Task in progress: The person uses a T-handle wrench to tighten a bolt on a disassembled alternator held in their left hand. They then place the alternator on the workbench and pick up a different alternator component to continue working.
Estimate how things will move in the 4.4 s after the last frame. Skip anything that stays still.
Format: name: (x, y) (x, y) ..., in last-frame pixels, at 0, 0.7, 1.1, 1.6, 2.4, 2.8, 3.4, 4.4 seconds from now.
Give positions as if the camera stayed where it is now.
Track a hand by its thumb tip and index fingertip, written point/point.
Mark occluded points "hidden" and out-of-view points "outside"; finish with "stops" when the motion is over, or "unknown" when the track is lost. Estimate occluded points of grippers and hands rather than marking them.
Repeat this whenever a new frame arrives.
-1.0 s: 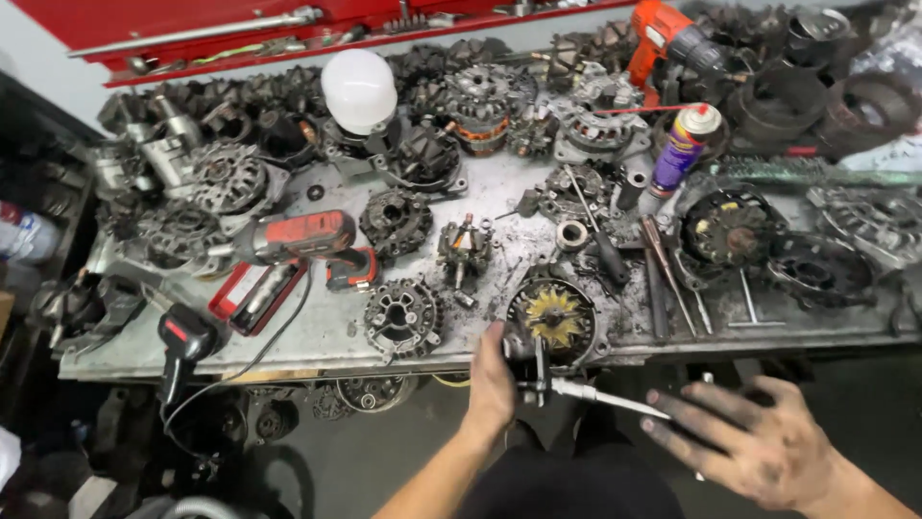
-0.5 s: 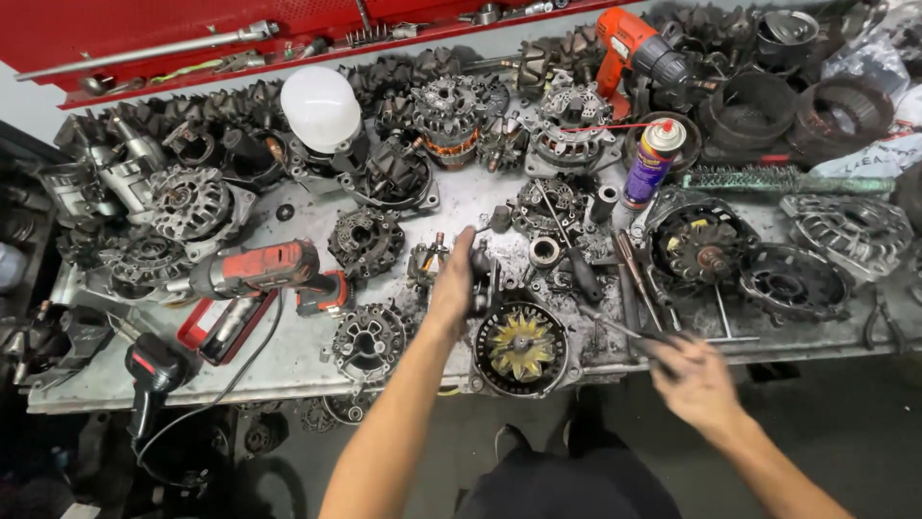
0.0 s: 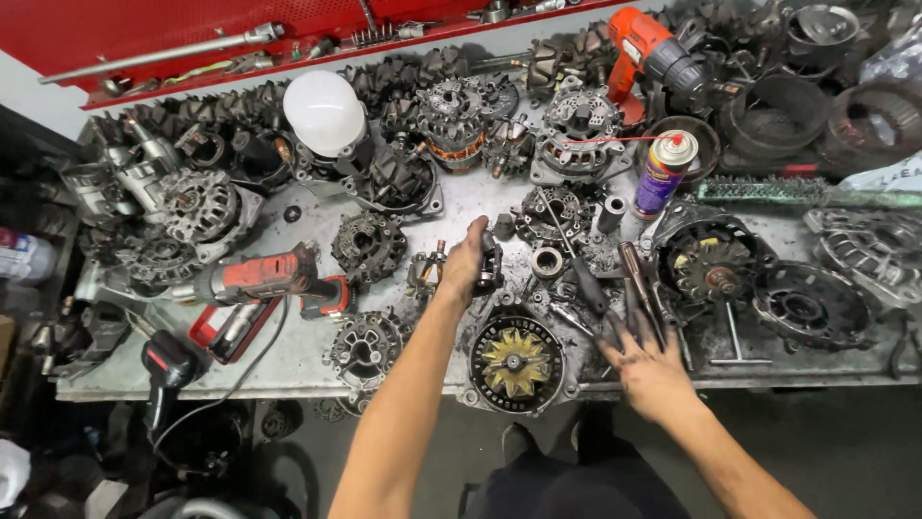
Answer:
small metal bearing puller: (487, 264) (514, 265) (508, 264) (510, 258) (490, 243) (437, 282) (343, 468) outside
dark ring-shaped metal part: hidden hidden hidden (559, 297) (641, 342) (599, 284) (473, 489) (445, 478)
left hand: (486, 219)/(487, 252) (497, 208)/(514, 237) (477, 215)/(505, 227) (480, 208)/(490, 230) (485, 221)/(485, 230) (450, 293)/(437, 275) (361, 483)/(348, 460) outside
right hand: (629, 384)/(600, 346) (538, 304)/(529, 281) (547, 283)/(533, 273) (547, 308)/(563, 287) (641, 343)/(635, 334) (576, 282)/(573, 285) outside/(467, 502) (442, 495)/(441, 488)

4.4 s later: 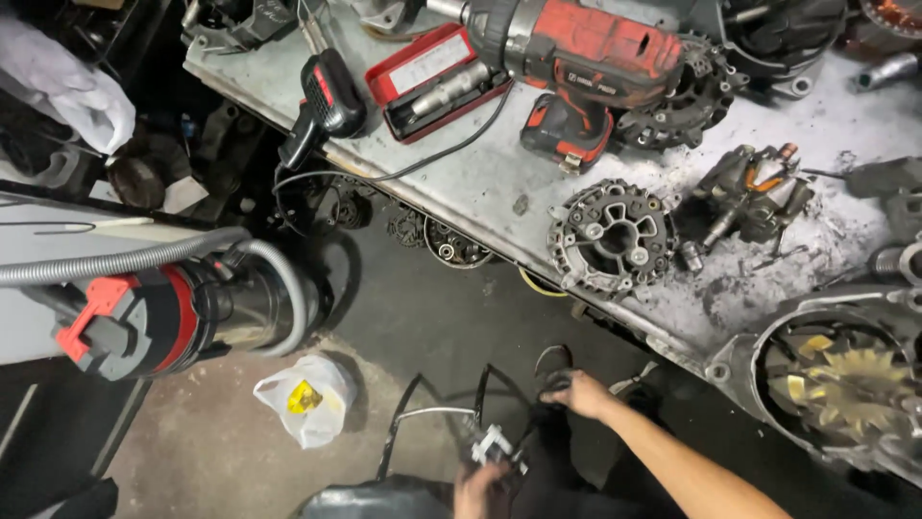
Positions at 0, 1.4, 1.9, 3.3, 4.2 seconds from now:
small metal bearing puller: (494, 450) outside outside outside (883, 169)
dark ring-shaped metal part: (555, 385) outside outside outside outside
left hand: (501, 470)/(503, 455) outside outside outside (920, 173)/(883, 148)
right hand: (546, 398)/(544, 390) outside outside outside outside

